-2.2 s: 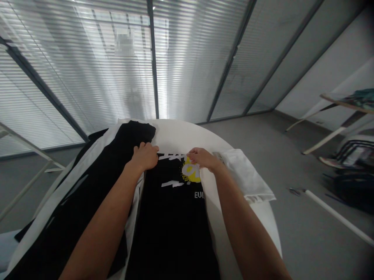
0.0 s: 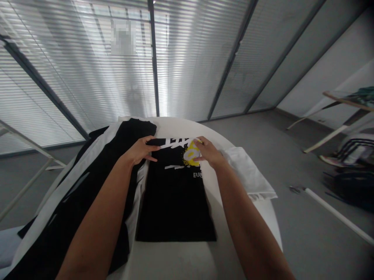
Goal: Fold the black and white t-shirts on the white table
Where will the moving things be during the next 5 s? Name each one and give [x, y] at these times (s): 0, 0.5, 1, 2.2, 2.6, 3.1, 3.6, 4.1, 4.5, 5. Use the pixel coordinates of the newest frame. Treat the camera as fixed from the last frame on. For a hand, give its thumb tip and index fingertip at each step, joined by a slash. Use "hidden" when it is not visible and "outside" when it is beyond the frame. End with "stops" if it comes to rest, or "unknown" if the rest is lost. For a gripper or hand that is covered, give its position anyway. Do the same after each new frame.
black t-shirt with yellow and white print: [176, 187] [177, 171] [177, 181] [181, 208] [182, 209] [182, 209] [179, 212] [180, 212] [179, 214] [177, 206]
left hand: [162, 148]/[159, 142] [153, 144]/[155, 142] [161, 150]/[160, 149] [162, 190]/[156, 175] [156, 196]/[156, 179] [150, 199]/[156, 182] [145, 195]/[145, 175] [149, 199]/[144, 174] [150, 208]/[145, 180] [143, 200]/[140, 185]
right hand: [193, 141]/[193, 143] [204, 145]/[199, 143] unknown

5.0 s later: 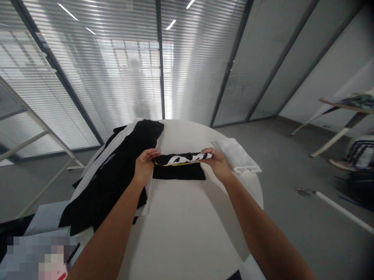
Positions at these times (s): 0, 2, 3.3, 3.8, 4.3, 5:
black t-shirt with yellow and white print: [181, 165] [184, 173] [188, 187] [230, 164] [232, 149] [235, 149]
left hand: [158, 159]/[157, 151] [172, 168]/[171, 161] [161, 164]/[162, 159] [162, 168]/[164, 165] stops

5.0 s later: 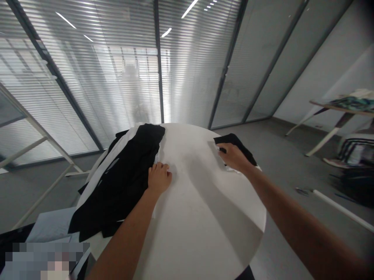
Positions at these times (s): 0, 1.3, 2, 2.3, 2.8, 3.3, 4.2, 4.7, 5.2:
black Nike t-shirt: [123, 179] hidden [133, 177] [135, 178] [156, 176] [169, 181] [177, 204] [178, 196] [175, 191]
right hand: [220, 151]/[217, 145] [195, 171]/[194, 164] [195, 172]/[194, 164] [199, 168]/[195, 166] [198, 167]/[195, 162] [221, 171]/[220, 172] [195, 158]/[195, 158] [181, 163]/[179, 152] [192, 147]/[190, 146]

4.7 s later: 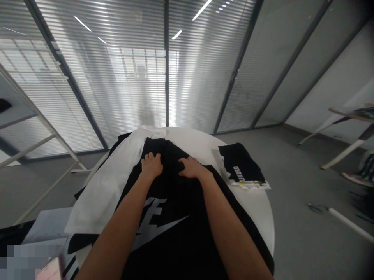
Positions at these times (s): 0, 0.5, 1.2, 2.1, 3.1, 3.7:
left hand: [160, 164]/[159, 157] [131, 152]/[130, 149] [159, 162]/[160, 157] [159, 162]/[161, 157] unknown
right hand: [181, 174]/[179, 161] [193, 156]/[192, 154] [199, 159]/[197, 157] [220, 154]/[233, 143] [183, 162]/[186, 156] [184, 162]/[187, 156]

